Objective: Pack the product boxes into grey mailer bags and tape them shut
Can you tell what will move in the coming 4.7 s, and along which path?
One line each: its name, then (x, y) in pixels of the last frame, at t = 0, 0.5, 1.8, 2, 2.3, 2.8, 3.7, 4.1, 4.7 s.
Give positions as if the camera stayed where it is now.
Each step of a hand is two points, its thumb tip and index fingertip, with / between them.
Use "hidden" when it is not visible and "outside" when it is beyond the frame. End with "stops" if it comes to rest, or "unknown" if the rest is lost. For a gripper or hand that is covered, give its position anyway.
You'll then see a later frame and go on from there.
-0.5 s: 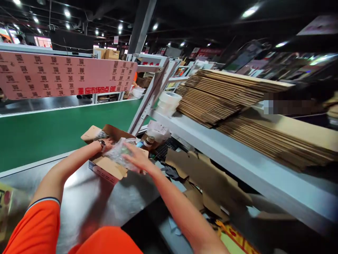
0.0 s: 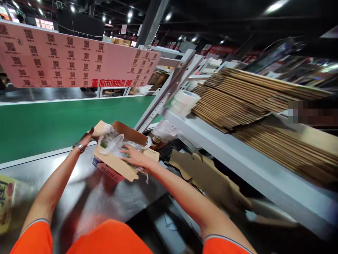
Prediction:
clear air cushion wrap: (116, 143) (123, 144) (131, 146) (129, 147) (128, 149) (128, 149) hidden hidden hidden
left hand: (95, 127)/(96, 128) (109, 147)/(111, 144) (108, 147)/(111, 138) (113, 162)/(112, 143) (113, 165)/(110, 143) (109, 164)/(112, 143) (109, 141)/(98, 122) (110, 149)/(112, 141) (117, 184)/(112, 169)
right hand: (120, 158)/(119, 152) (128, 160)/(124, 155) (110, 149)/(112, 152) unknown

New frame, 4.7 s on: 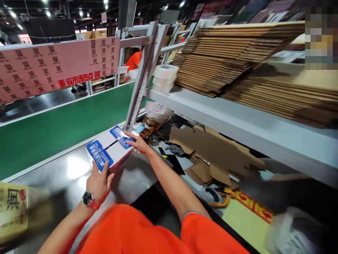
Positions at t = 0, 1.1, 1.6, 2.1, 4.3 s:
yellow tape dispenser with roll: hidden (159, 142) (148, 142) (147, 135) (157, 183)
left hand: (110, 173)/(105, 160) (114, 148)/(120, 135) (118, 151)/(119, 145) (119, 151)/(118, 146) (97, 141)/(94, 143)
right hand: (126, 143)/(123, 136) (127, 154)/(121, 149) (142, 149)/(144, 144) (150, 135)/(147, 131) (151, 178)/(151, 174)

